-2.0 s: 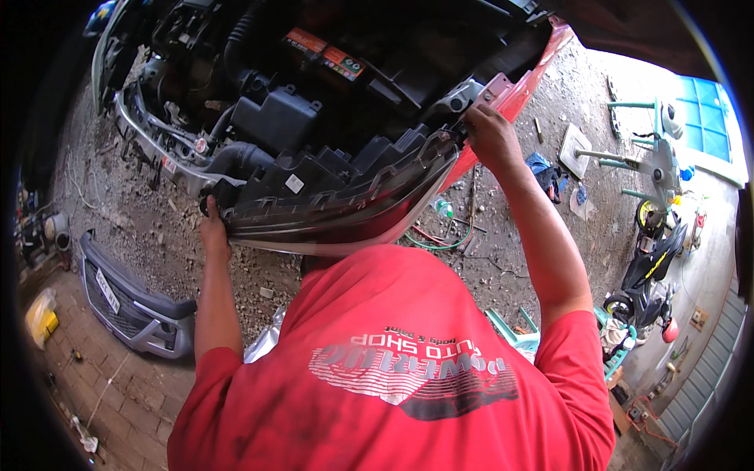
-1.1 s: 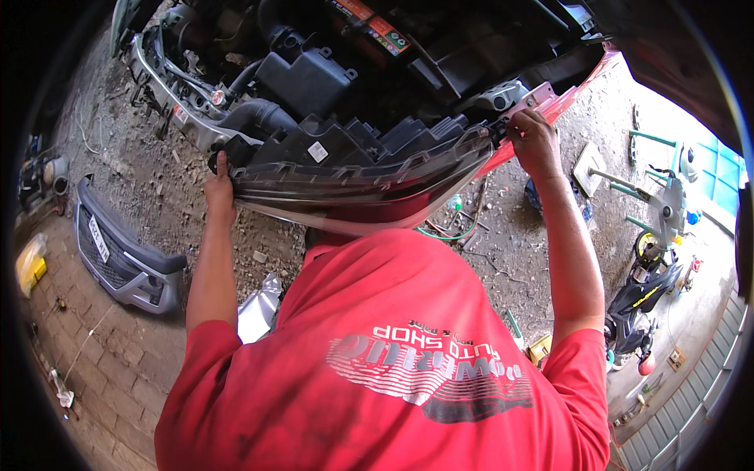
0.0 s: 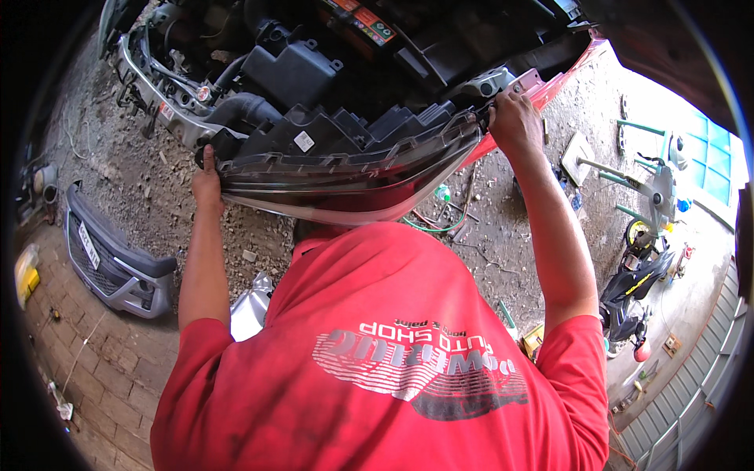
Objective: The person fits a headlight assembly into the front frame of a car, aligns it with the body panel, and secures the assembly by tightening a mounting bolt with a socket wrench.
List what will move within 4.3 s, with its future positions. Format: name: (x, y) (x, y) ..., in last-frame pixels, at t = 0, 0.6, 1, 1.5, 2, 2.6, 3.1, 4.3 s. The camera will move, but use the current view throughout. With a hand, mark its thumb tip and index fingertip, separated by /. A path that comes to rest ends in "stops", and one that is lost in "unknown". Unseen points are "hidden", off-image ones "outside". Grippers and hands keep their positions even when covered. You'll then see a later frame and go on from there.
headlight assembly: (353, 172) (353, 171) (352, 171) (353, 169) (391, 176) (402, 176) (429, 176) (373, 163)
left hand: (207, 146)/(220, 168) (209, 145)/(221, 166) (210, 141)/(220, 160) (223, 135)/(192, 140) (513, 137)/(478, 120) (488, 121)/(471, 115) (426, 166)/(428, 95) (453, 108)/(435, 57)
right hand: (496, 108)/(499, 104) (493, 109)/(507, 105) (494, 108)/(506, 100) (493, 110)/(518, 61) (488, 113)/(520, 66) (489, 110)/(514, 67) (473, 188)/(487, 183) (367, 183)/(358, 165)

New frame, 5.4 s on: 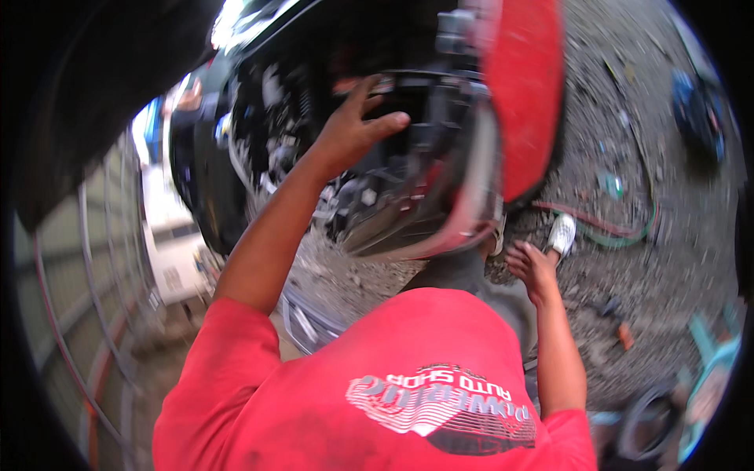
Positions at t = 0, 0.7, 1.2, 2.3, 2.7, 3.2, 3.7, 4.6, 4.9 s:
headlight assembly: (436, 188) (358, 229) (344, 231) (351, 233) (380, 210) (417, 209) (403, 213) (350, 227) (351, 233)
left hand: (401, 118)/(378, 80) (358, 244)/(352, 233) (368, 243)/(352, 232) (372, 244)/(357, 235) (366, 248)/(352, 237) (359, 246)/(347, 237) (364, 246)/(353, 239) (370, 244)/(358, 239) (372, 242)/(360, 238)
right hand: (527, 243)/(515, 244) (433, 221)/(450, 210) (383, 222)/(367, 196) (392, 229)/(373, 200) (393, 239)/(380, 208) (475, 253)/(470, 211) (472, 237)/(456, 193) (366, 235)/(351, 209) (364, 238)/(353, 212)

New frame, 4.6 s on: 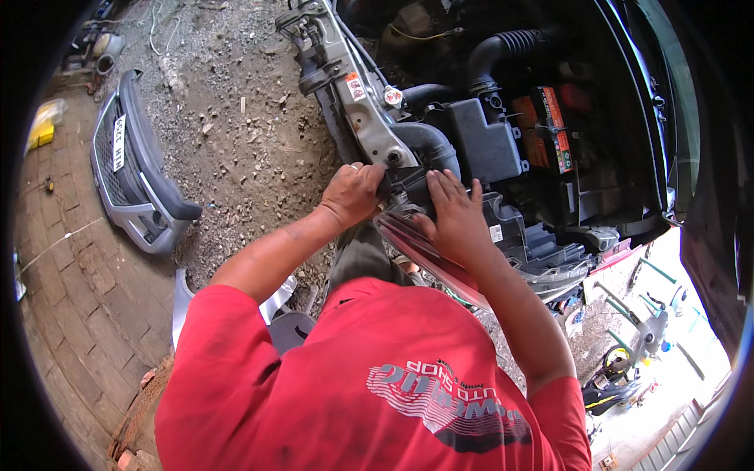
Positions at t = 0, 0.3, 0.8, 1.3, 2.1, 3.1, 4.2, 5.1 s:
headlight assembly: (485, 250) (479, 252) (477, 255) (474, 254) (480, 257) (492, 249) (467, 252) (472, 254)
left hand: (377, 192)/(377, 178) (381, 192)/(378, 178) (393, 197)/(380, 183) (388, 174)/(381, 190) (386, 169)/(382, 179) (373, 173)/(370, 179) (372, 172)/(363, 190) (375, 180)/(360, 199)
right hand: (424, 214)/(436, 173) (413, 209)/(423, 166) (419, 207)/(422, 165) (419, 209)/(421, 168) (415, 202)/(415, 173) (395, 200)/(397, 172) (655, 118)/(657, 115) (656, 107)/(656, 103)

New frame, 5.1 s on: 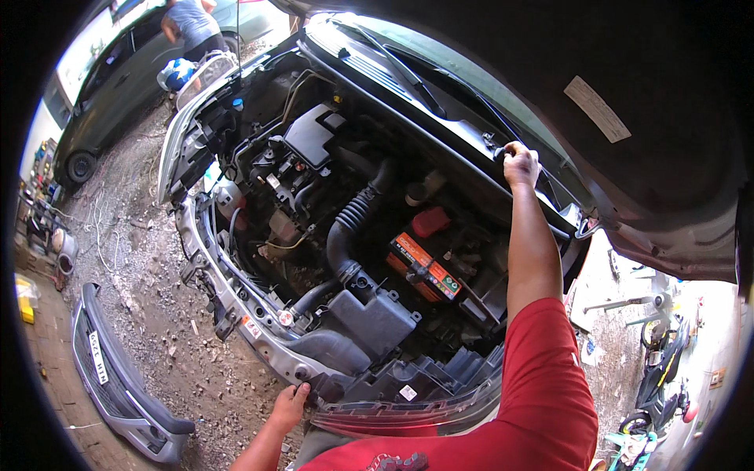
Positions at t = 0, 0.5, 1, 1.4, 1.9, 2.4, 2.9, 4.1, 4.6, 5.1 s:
headlight assembly: (418, 403) (422, 401) (416, 404) (397, 421) (393, 423) (394, 421) (408, 406) stops
left hand: (305, 385)/(305, 400) (304, 388)/(304, 401) (319, 386)/(319, 397) (320, 383)/(325, 391) (325, 384)/(330, 391) (328, 384)/(335, 388) (325, 385)/(334, 389) (317, 386)/(322, 394) stops
right hand: (508, 153)/(507, 149) (498, 148)/(496, 140) (397, 302)/(395, 294) (322, 384)/(320, 382) (322, 381)/(324, 378) (327, 383)/(328, 379) (324, 382)/(327, 377) (320, 387)/(320, 382) (319, 382)/(324, 378) (317, 381)/(326, 375)

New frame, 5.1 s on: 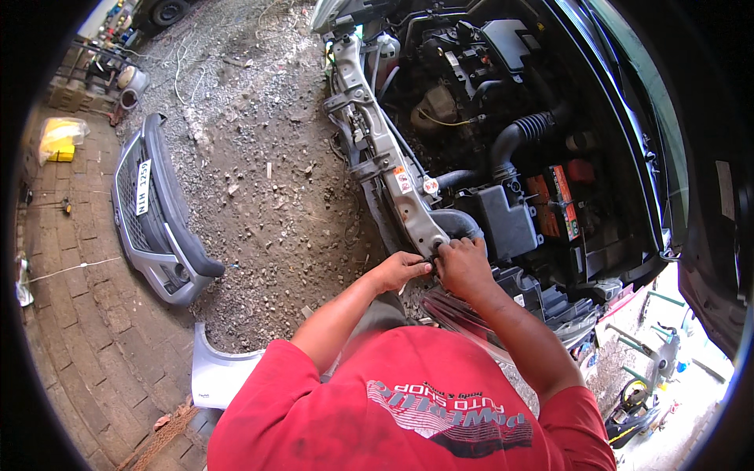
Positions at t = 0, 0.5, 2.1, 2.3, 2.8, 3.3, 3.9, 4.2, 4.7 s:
headlight assembly: (509, 318) (509, 318) (503, 316) (499, 317) (508, 320) (543, 327) (537, 315) (534, 324) (518, 336)
T-handle socket wrench: (583, 250) (583, 250) (583, 250) (583, 250) (583, 250) (583, 250) (577, 241) (609, 233) (597, 262)
left hand: (431, 266)/(423, 278) (430, 266)/(425, 278) (430, 267)/(425, 277) (431, 267)/(426, 277) (426, 267)/(420, 276) (421, 266)/(409, 269) (433, 263)/(427, 257) stops
right hand: (438, 261)/(445, 258) (438, 260)/(446, 262) (436, 259)/(444, 258) (437, 259)/(445, 258) (434, 261)/(443, 260) (488, 240)/(497, 238) (578, 250)/(582, 242) (607, 250)/(614, 242) (640, 270)/(646, 253)

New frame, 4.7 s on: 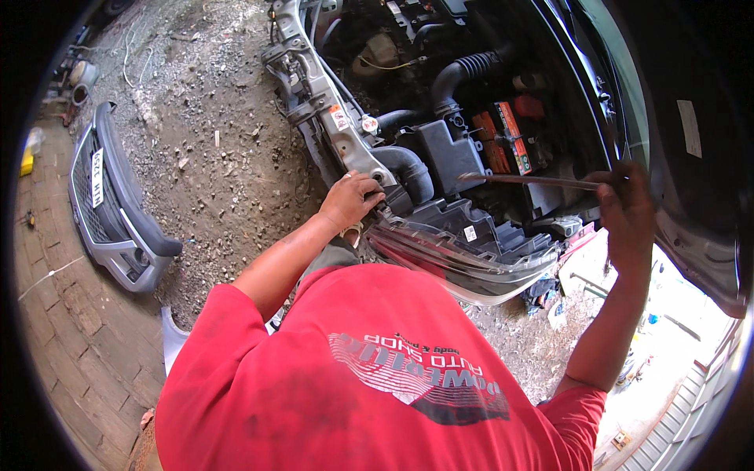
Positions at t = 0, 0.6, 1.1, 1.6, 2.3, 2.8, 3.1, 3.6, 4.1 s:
headlight assembly: (462, 250) (400, 260) stops
T-handle socket wrench: (548, 181) (444, 177) (407, 197) (399, 182) (391, 198) (404, 210) (395, 205) (407, 208) (412, 205)
left hand: (378, 197)/(375, 192) (378, 202)/(378, 189) (395, 201)/(390, 194) (391, 196)/(383, 194) (389, 204)/(386, 199) (392, 202)/(388, 198) (392, 204)/(388, 200) (394, 203)/(391, 201) (406, 208)/(405, 201)
right hand: (597, 186)/(602, 170) (464, 175)/(464, 158) (409, 205)/(408, 188) (444, 212)/(398, 180) (386, 219)/(401, 191) (387, 213)/(403, 207) (384, 224)/(405, 211) (401, 232)/(423, 217) (412, 221)/(419, 197)

